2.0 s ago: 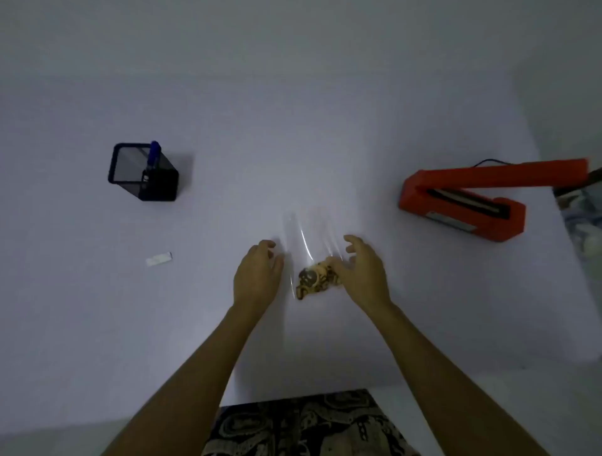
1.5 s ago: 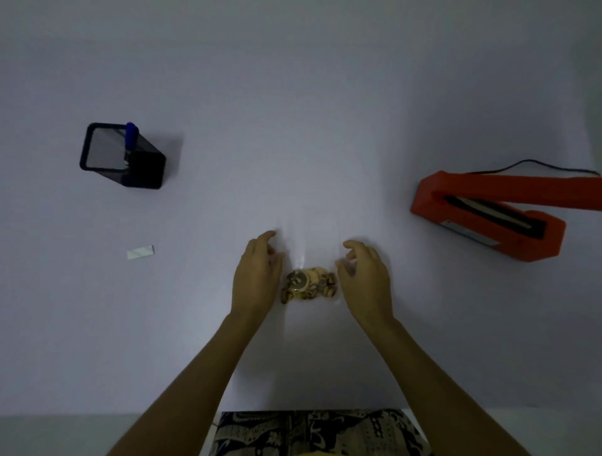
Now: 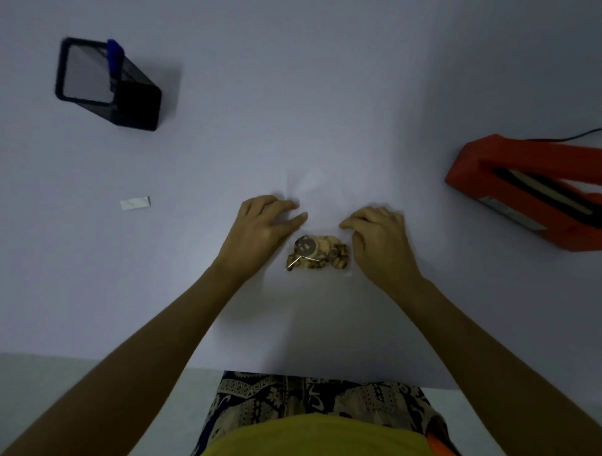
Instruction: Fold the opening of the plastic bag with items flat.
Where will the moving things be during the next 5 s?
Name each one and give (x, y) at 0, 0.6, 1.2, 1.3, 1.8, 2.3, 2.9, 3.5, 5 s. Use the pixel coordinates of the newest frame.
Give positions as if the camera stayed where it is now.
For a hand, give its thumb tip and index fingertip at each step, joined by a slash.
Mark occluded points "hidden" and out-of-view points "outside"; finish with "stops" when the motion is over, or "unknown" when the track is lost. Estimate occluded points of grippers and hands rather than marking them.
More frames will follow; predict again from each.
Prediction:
left hand: (286, 232)/(300, 211) (288, 229)/(299, 211) (289, 228)/(298, 209) (292, 223)/(301, 208) (286, 205)/(289, 170) (310, 212)/(309, 169) (310, 219)/(307, 169) (310, 219)/(307, 168) (289, 218)/(290, 178)
right hand: (362, 231)/(344, 229) (356, 196)/(339, 188) (334, 199)/(338, 178) (334, 202)/(339, 182) (332, 205)/(339, 181) (334, 204)/(340, 177) (356, 198)/(364, 165) (328, 219)/(337, 178) (343, 218)/(343, 184)

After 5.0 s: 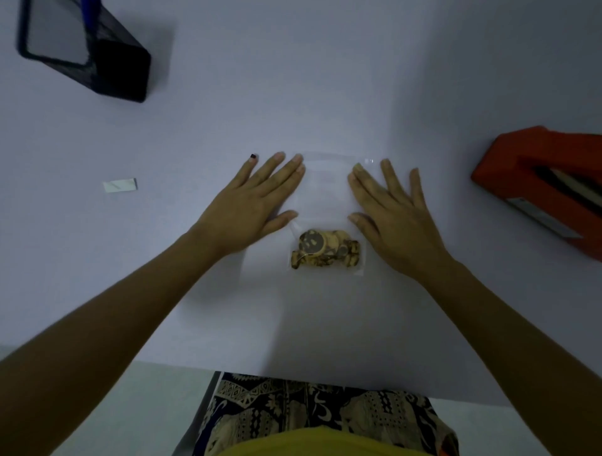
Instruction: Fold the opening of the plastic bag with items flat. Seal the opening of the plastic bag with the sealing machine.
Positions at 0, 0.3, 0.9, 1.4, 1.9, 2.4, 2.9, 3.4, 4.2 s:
clear plastic bag with gold watch: (327, 226) (329, 225) (330, 227) (326, 229) (409, 258) (566, 273) (589, 266) outside outside
red heat sealing machine: (548, 188) (548, 188) (548, 188) (548, 188) (548, 188) (548, 188) (548, 188) (548, 188) (578, 198)
left hand: (294, 211)/(297, 165) (299, 204)/(298, 163) (312, 176)/(284, 158) (313, 190)/(308, 194) (393, 193)/(394, 205) (538, 219)/(534, 229) (566, 204)/(543, 215) (574, 204)/(561, 217) (572, 201)/(573, 215)
right hand: (354, 213)/(356, 175) (353, 214)/(360, 173) (348, 219)/(362, 168) (346, 213)/(380, 171) (461, 241)/(447, 238) (601, 260)/(576, 255) outside/(597, 245) outside outside

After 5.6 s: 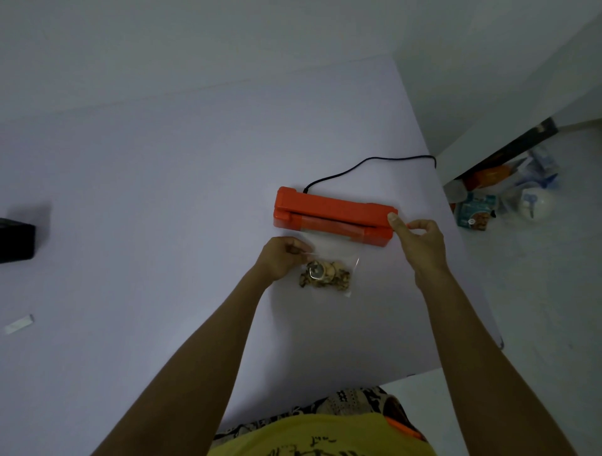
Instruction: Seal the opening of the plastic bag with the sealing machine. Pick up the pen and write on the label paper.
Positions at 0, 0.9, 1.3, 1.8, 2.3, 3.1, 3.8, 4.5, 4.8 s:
clear plastic bag with gold watch: (328, 262) (328, 262) (329, 259) (330, 258) (332, 255) (328, 248) (223, 263) (228, 262) (246, 264)
red heat sealing machine: (335, 216) (335, 215) (339, 216) (338, 210) (341, 208) (345, 210) (350, 200) stops
left hand: (309, 260)/(309, 252) (310, 261)/(309, 255) (287, 227)/(260, 203) (291, 220)/(287, 184) (285, 219)/(288, 186) (285, 218)/(274, 182) (185, 258)/(186, 261) (194, 273)/(197, 263) (74, 275)/(74, 258)
right hand: (392, 212)/(407, 223) (392, 213)/(412, 225) (409, 218)/(394, 245) (356, 247)/(353, 246) (359, 241)/(353, 242) (346, 254)/(338, 258) (232, 246)/(228, 248) (235, 260)/(236, 242) (132, 259)/(139, 228)

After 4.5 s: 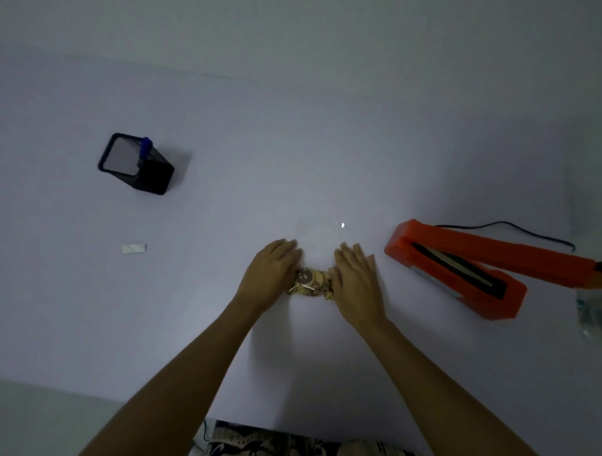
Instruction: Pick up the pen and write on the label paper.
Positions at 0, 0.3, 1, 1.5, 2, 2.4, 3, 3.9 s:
clear plastic bag with gold watch: (315, 263) (327, 267) stops
blue marker pen: (144, 154) (144, 154) (125, 148) (14, 59) (1, 54) (36, 29) (91, 163) (145, 281)
small blue pen cap: hidden hidden hidden (83, 114) hidden hidden hidden (152, 198)
left hand: (296, 265)/(296, 255) (208, 228)/(210, 212) (98, 194)/(100, 165) outside/(3, 90) outside outside (86, 209)/(80, 214) (85, 243)/(95, 237)
right hand: (335, 268)/(338, 249) (254, 232)/(268, 205) (116, 144)/(128, 138) outside/(8, 8) outside (18, 2)/(2, 20) (65, 165)/(61, 164) (149, 290)/(134, 279)

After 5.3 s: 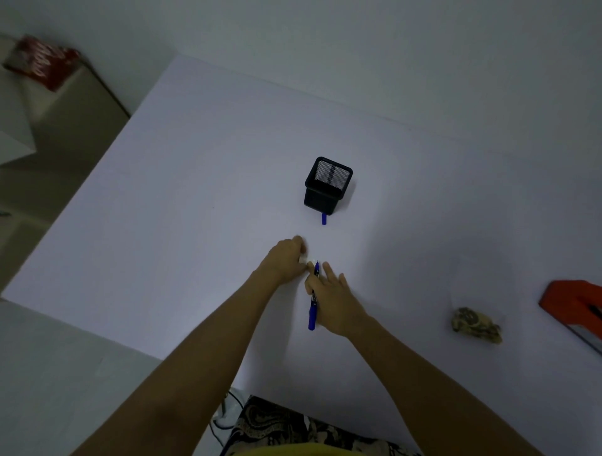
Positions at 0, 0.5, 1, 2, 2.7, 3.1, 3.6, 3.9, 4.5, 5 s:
blue marker pen: (314, 296) (315, 297) (319, 259) (348, 250) (335, 269) (339, 260) (350, 255) stops
left hand: (309, 262)/(302, 250) (305, 257)/(302, 257) (306, 248)/(304, 254) (330, 249)/(333, 253) (325, 274)/(323, 268) (320, 274)/(325, 268) stops
right hand: (319, 308)/(311, 290) (318, 311)/(312, 294) (313, 260)/(316, 258) (351, 252)/(346, 253) (338, 270)/(332, 268) (327, 242)/(327, 240) (328, 239)/(331, 255) (334, 243)/(334, 257) (331, 245)/(336, 255) (331, 248)/(336, 256)

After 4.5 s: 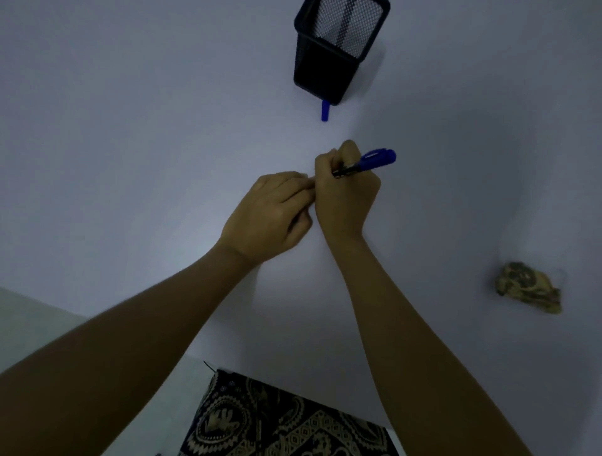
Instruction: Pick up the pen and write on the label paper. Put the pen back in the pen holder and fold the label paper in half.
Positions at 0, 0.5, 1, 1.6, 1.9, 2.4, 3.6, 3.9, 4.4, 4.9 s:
blue marker pen: (358, 166) (360, 169) (364, 170) (368, 166) (367, 164) (367, 167) (435, 169) (486, 182) (449, 161) (446, 97)
small blue pen cap: (325, 111) (325, 111) (325, 111) (325, 111) (325, 111) (325, 111) (325, 111) (325, 111) (319, 113) (325, 77)
left hand: (305, 207)/(312, 193) (307, 208)/(312, 195) (306, 208)/(313, 194) (305, 205)/(314, 192) (306, 206)/(314, 193) (305, 206)/(314, 191) (303, 214)/(317, 198) (314, 170)/(316, 167) (320, 108)/(307, 116) (312, 75)/(319, 67)
right hand: (329, 157)/(334, 172) (327, 161)/(335, 173) (331, 159)/(339, 173) (334, 159)/(342, 174) (333, 158)/(342, 174) (335, 158)/(341, 173) (380, 162)/(387, 172) (420, 140)/(421, 172) (400, 146)/(393, 143) (406, 78)/(389, 77)

